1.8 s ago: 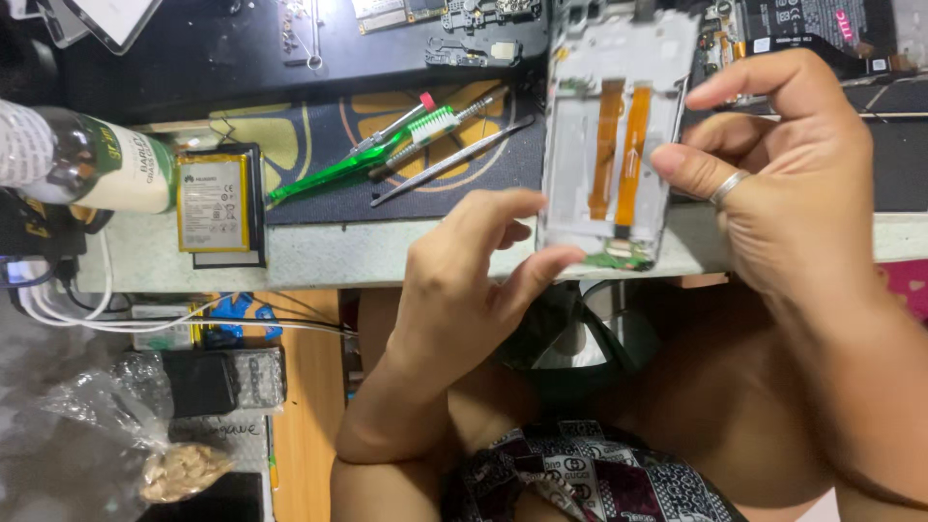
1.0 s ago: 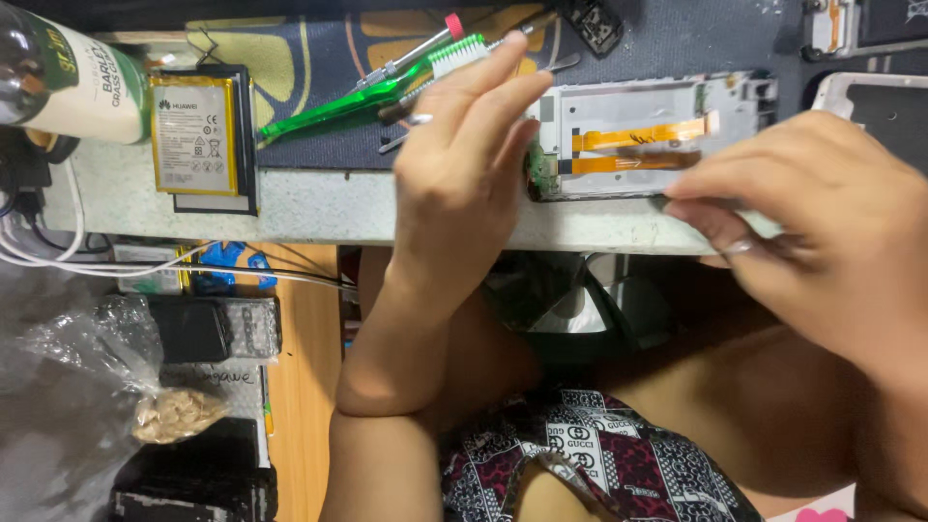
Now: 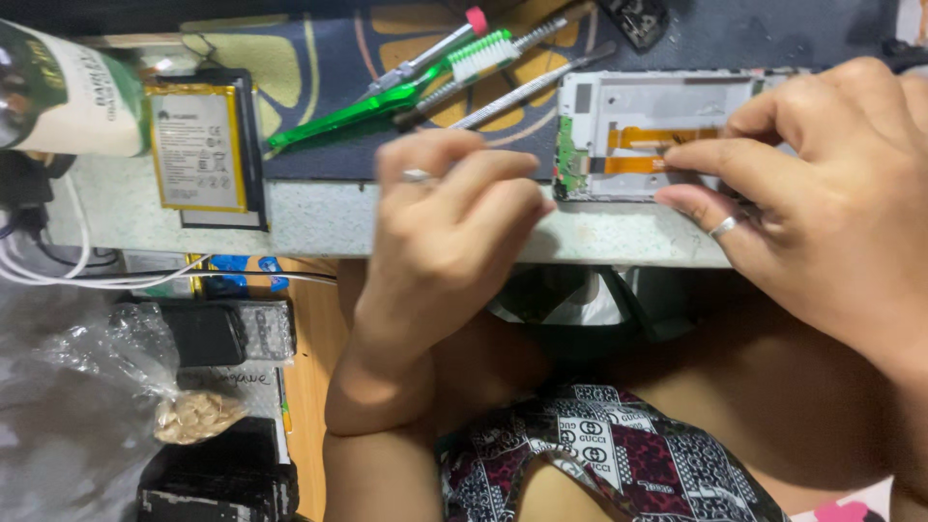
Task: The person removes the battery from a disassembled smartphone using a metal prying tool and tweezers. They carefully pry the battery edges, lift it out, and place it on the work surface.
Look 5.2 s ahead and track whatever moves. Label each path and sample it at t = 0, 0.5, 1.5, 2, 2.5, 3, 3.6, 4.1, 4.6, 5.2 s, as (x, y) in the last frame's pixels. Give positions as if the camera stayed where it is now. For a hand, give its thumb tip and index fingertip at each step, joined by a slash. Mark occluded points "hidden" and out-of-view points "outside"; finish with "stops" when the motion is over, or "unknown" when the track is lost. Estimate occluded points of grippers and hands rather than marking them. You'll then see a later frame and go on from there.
opened smartphone chassis with orange flex cables: (684, 135) (697, 138) (689, 151) (690, 165) (688, 166) (684, 168) (658, 197) (655, 207) stops
silver craft knife prying tool: (487, 67) (487, 67) (493, 77) (395, 162) (345, 213) (432, 225) (576, 260) (564, 267) (570, 266) (575, 267)
small black plastic speaker module: (635, 19) (635, 19) (635, 19) (635, 19) (636, 18) (693, 41) stops
left hand: (539, 200)/(523, 195) (389, 136)/(378, 130) (411, 119)/(396, 114) (343, 162)/(327, 163) (340, 218)/(302, 197) (486, 166)/(474, 145) (575, 250)/(595, 209) (576, 249)/(587, 220) stops
right hand: (676, 197)/(688, 159) (683, 226)/(702, 130) (646, 221)/(688, 116) (616, 192)/(647, 64) (629, 197)/(668, 41) (669, 257)/(685, 147) (675, 195)/(698, 105) (663, 210)/(671, 121) stops

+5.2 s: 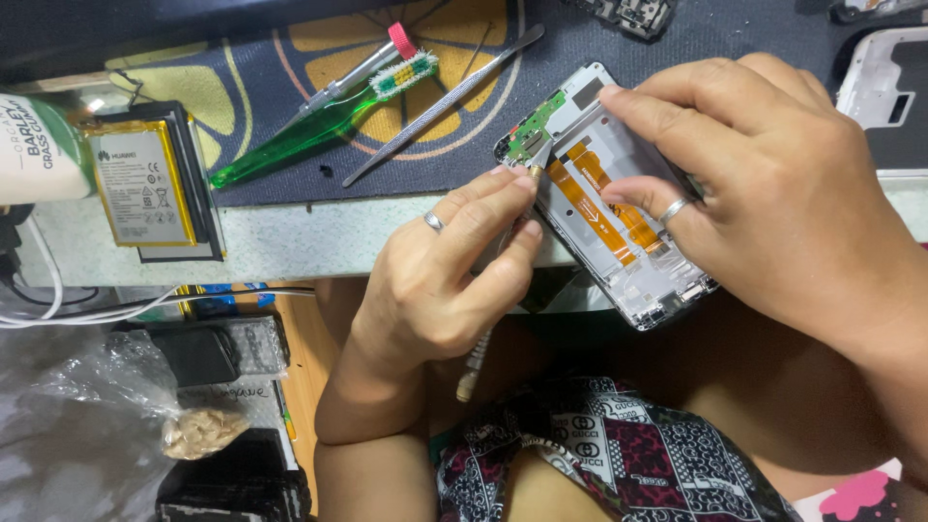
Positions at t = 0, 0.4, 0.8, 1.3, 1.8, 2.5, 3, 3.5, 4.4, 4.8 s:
silver craft knife prying tool: (506, 271) (507, 268) (503, 273) (509, 264) (505, 259) (566, 249) (559, 250) (539, 218) (563, 242) (597, 255)
left hand: (531, 245)/(530, 221) (532, 240)/(530, 222) (528, 233)/(527, 217) (538, 228)/(537, 205) (538, 223)/(534, 204) (592, 228)/(600, 192) (592, 215)/(601, 188) (584, 180)/(585, 169) (602, 210)/(608, 183) (611, 222)/(608, 199)
right hand: (621, 194)/(614, 107) (622, 196)/(617, 105) (649, 157)/(645, 90) (638, 171)/(637, 107) (636, 168)/(629, 103) (639, 169)/(636, 102) (639, 170)/(634, 104) (634, 174)/(628, 110) stops

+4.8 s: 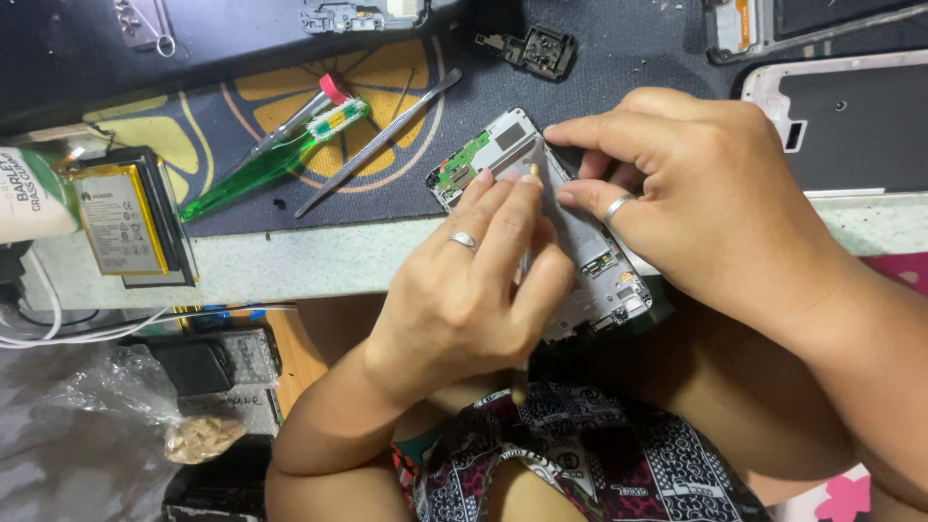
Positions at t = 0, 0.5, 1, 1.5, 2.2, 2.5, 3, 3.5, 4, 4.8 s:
opened smartphone chassis with orange flex cables: (539, 226) (538, 229) (539, 225) (541, 229) (544, 224) (565, 223) (561, 214) stops
silver craft knife prying tool: (526, 276) (471, 294) (452, 304) (452, 294) (461, 293) (485, 310) (473, 311) (474, 317) (470, 329) (469, 327)
left hand: (539, 244)/(534, 222) (495, 260)/(486, 239) (472, 273)/(462, 256) (472, 259)/(462, 249) (476, 257)/(465, 244) (490, 288)/(484, 280) (485, 288)/(477, 289) (483, 295)/(475, 295) (478, 308)/(470, 321) (478, 304)/(469, 319)
right hand: (573, 192)/(557, 134) (567, 197)/(554, 137) (573, 191)/(557, 129) (575, 191)/(555, 129) (574, 188)/(553, 125) (593, 172)/(537, 133) (520, 257)/(493, 134) (526, 264)/(483, 145) (531, 281)/(477, 172) (528, 280)/(475, 160)

